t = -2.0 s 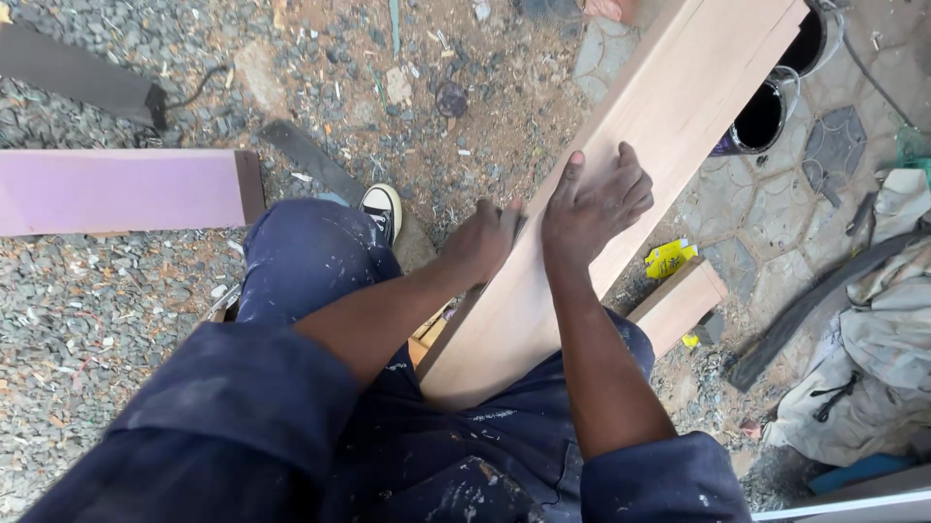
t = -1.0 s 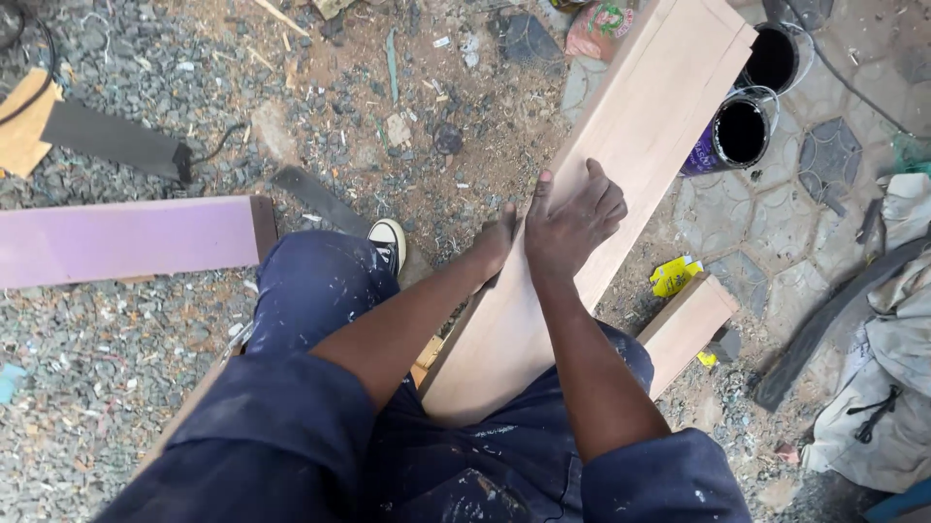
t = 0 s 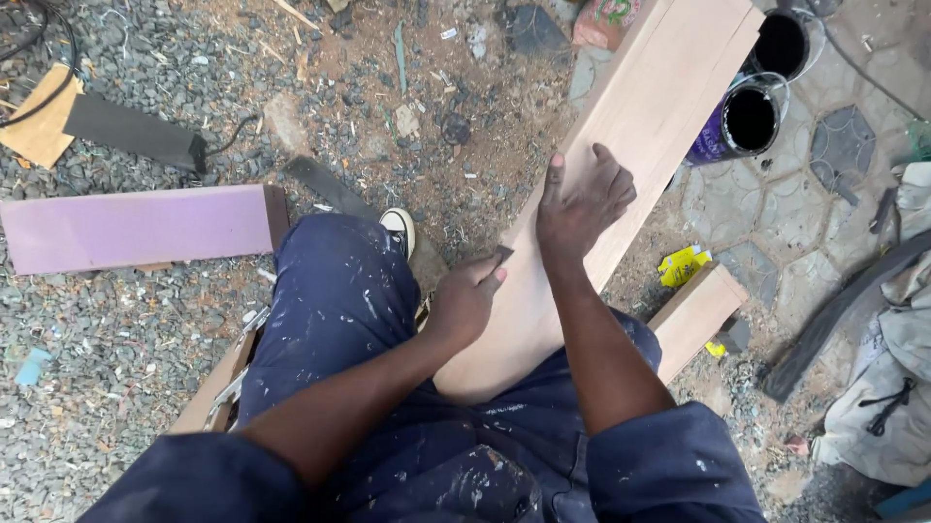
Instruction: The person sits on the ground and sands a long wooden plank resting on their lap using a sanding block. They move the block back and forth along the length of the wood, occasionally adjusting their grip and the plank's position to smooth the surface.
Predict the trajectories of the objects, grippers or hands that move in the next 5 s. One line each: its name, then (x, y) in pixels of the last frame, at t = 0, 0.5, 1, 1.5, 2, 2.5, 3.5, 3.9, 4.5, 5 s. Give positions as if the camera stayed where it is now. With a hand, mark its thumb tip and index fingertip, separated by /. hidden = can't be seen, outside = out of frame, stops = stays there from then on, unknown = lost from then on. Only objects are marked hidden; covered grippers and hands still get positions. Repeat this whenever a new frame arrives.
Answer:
folded sandpaper: (498, 259) (521, 226) (525, 230) (535, 197) (522, 198) (524, 232) (528, 231) (520, 226) (512, 247) (531, 221)
left hand: (502, 269)/(500, 259) (524, 233)/(520, 220) (537, 248)/(521, 223) (545, 201)/(532, 192) (523, 204)/(524, 221) (535, 241)/(531, 236) (552, 233)/(532, 222) (525, 202)/(522, 236) (523, 231)/(518, 267) (540, 222)/(532, 212)
right hand: (558, 154)/(592, 148) (559, 153)/(590, 149) (563, 154)/(593, 148) (596, 160)/(601, 152) (584, 162)/(580, 157) (570, 178)/(588, 166) stops

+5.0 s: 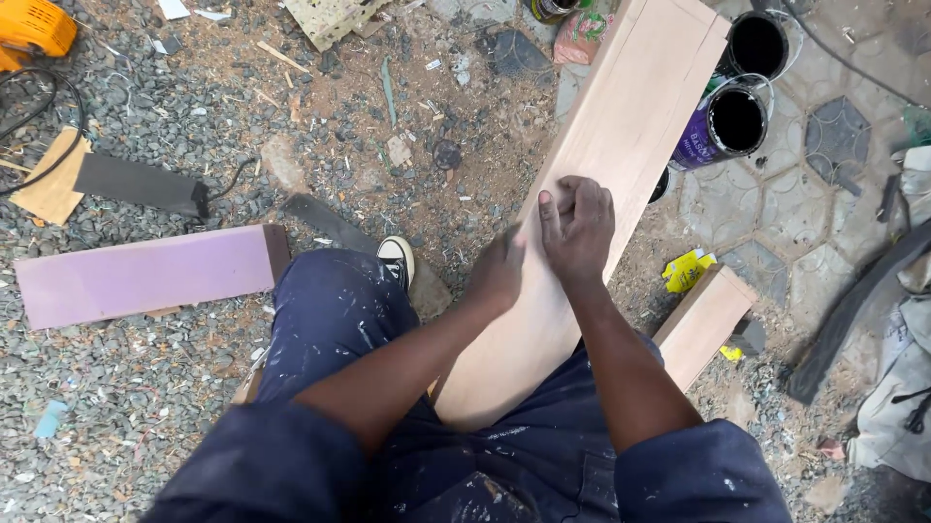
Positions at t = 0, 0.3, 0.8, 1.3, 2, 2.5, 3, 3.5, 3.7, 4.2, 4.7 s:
folded sandpaper: (514, 235) (493, 288) (502, 260) (483, 190) (540, 207) (554, 211) (560, 187) (572, 177) (498, 294) (519, 293) (583, 186)
left hand: (521, 237)/(515, 227) (507, 290)/(489, 279) (516, 265)/(500, 275) (490, 162)/(491, 170) (553, 205)/(548, 182) (558, 211)/(561, 178) (467, 141)/(485, 163) (461, 138)/(480, 158) (463, 141)/(481, 160) (490, 159)/(498, 173) (513, 176)/(517, 210)
right hand: (540, 193)/(560, 185) (539, 188)/(561, 180) (544, 184)/(563, 180) (550, 192)/(567, 185) (535, 220)/(558, 183) (533, 232)/(565, 195) (578, 208)/(554, 193) (554, 210)/(553, 220) (481, 330)/(482, 347) (491, 337)/(490, 303) (525, 227)/(562, 173)

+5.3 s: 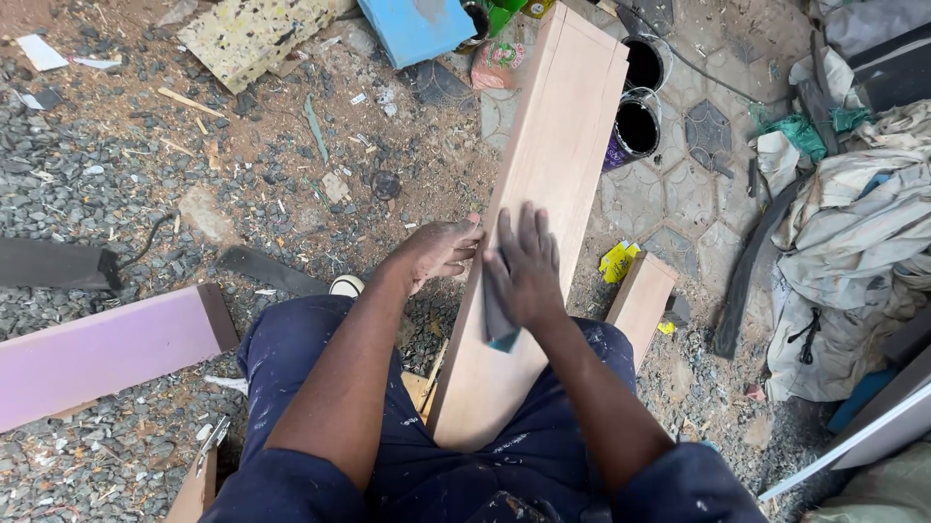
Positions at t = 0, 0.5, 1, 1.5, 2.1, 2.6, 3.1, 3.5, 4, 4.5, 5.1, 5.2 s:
folded sandpaper: (500, 308) (493, 277) (456, 349) (459, 322) (503, 237) (483, 235) (465, 333) (462, 342) (454, 348) (455, 341) (476, 227) (489, 212)
left hand: (475, 210)/(475, 230) (479, 207)/(469, 226) (427, 189)/(447, 212) (417, 187)/(445, 211) (442, 199)/(449, 218) (445, 196)/(455, 213) (431, 196)/(443, 207) (423, 197)/(440, 208) stops
right hand: (483, 250)/(501, 210) (490, 257)/(523, 220) (429, 374)/(455, 304) (433, 356)/(455, 290) (475, 259)/(503, 214) (523, 292)/(474, 252) (499, 335)/(454, 350) (499, 335)/(454, 364) (477, 352)/(445, 370) (471, 356)/(447, 364) (520, 264)/(482, 248) (535, 251)/(487, 219)

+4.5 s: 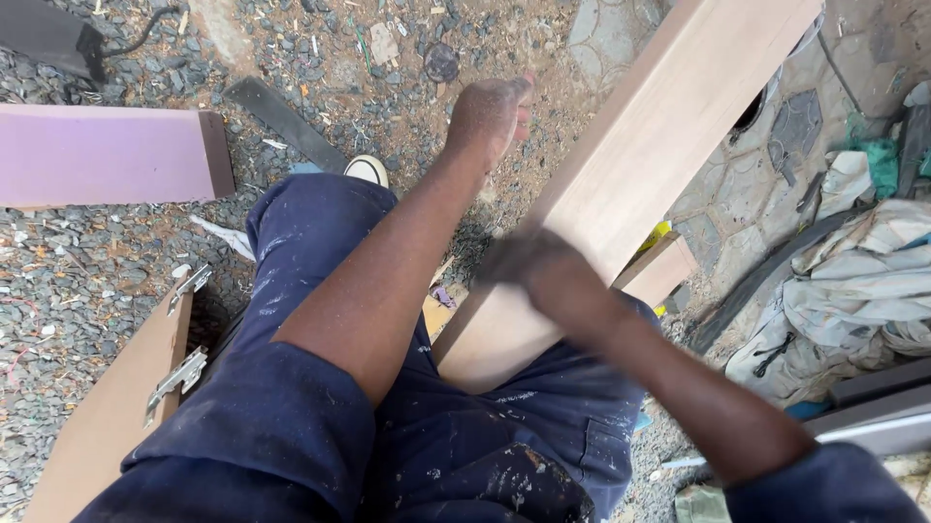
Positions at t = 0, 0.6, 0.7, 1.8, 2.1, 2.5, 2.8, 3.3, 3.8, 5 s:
folded sandpaper: (498, 259) (561, 143) (584, 133) (522, 222) (632, 84) (630, 148) (629, 146) (626, 142) stops
left hand: (521, 78)/(529, 103) (523, 83)/(527, 100) (522, 81)/(527, 101) (515, 79)/(522, 99) (545, 151)/(544, 148) (537, 189)/(547, 179) (536, 191)/(544, 185) (537, 184)/(540, 175) (544, 169)/(532, 163) (557, 260)/(514, 219)
right hand: (510, 280)/(480, 278) (591, 204)/(557, 170) (613, 196)/(580, 139) (552, 229)/(508, 243) (675, 135)/(627, 98) (612, 200)/(624, 145) (607, 200)/(624, 144) (604, 201)/(621, 140) stops

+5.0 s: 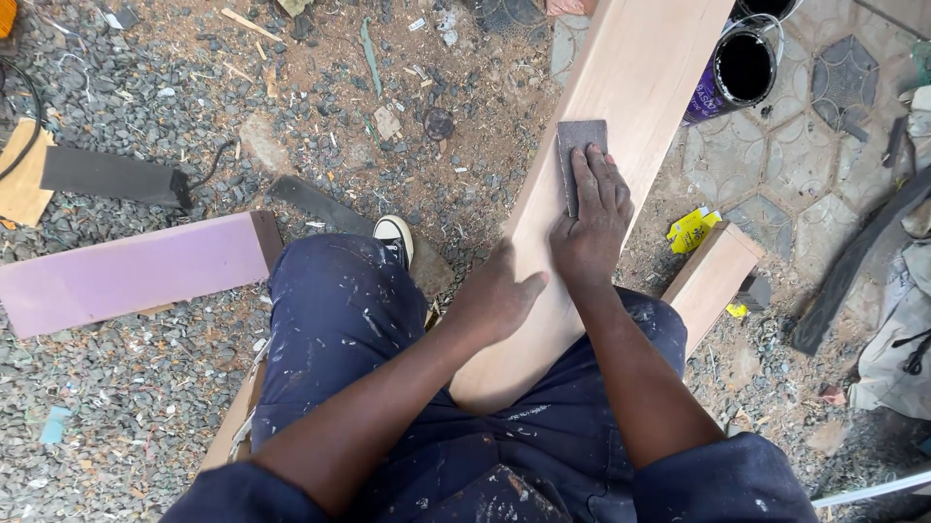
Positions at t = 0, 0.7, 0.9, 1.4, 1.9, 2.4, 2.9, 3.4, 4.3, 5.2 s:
folded sandpaper: (580, 153) (574, 175) (502, 273) (547, 216) (544, 237) (498, 286) (491, 280) (485, 274) (499, 264) (516, 275)
long pale wooden plank: (591, 182) (582, 191) (575, 194) (575, 194) (579, 189) (592, 173) (592, 186) (595, 190) (593, 192) (597, 185)
left hand: (541, 274)/(504, 244) (501, 188)/(509, 196) (476, 166)/(486, 172) (522, 186)/(518, 203) (559, 224)/(509, 201) (530, 284)/(512, 315) (525, 226)/(513, 259) (490, 222)/(500, 254) (526, 287)/(491, 245) (534, 289)/(508, 248)
right hand: (575, 211)/(573, 150) (565, 219)/(566, 174) (475, 324)/(498, 280) (513, 256)/(506, 220) (615, 223)/(622, 205) (559, 209)/(579, 192) stops

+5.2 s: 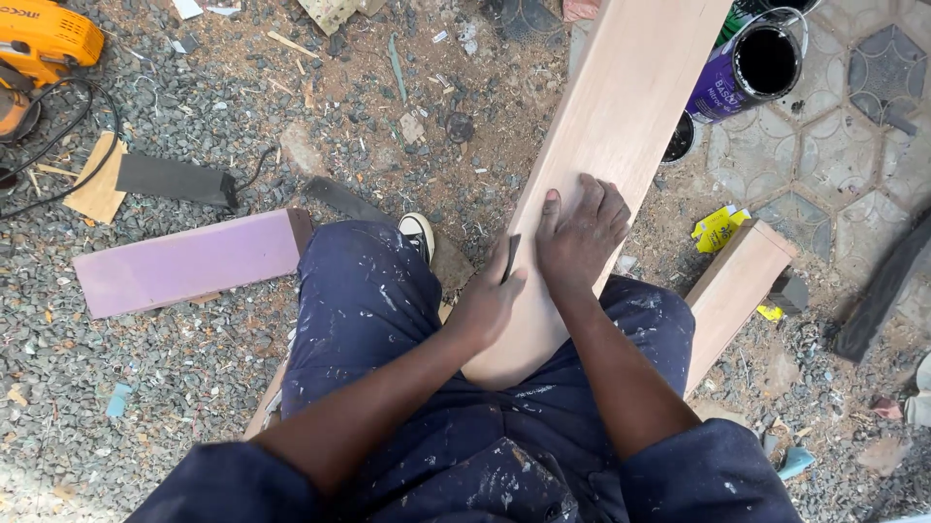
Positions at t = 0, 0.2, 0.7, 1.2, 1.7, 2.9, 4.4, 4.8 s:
folded sandpaper: (511, 254) (526, 206) (524, 217) (525, 193) (524, 202) (511, 264) (512, 265) (489, 270)
left hand: (525, 266)/(506, 231) (541, 215)/(525, 193) (554, 224)/(532, 195) (542, 205)/(531, 182) (540, 210)/(529, 203) (518, 288)/(501, 248) (526, 276)/(506, 248) (505, 200)/(502, 234)

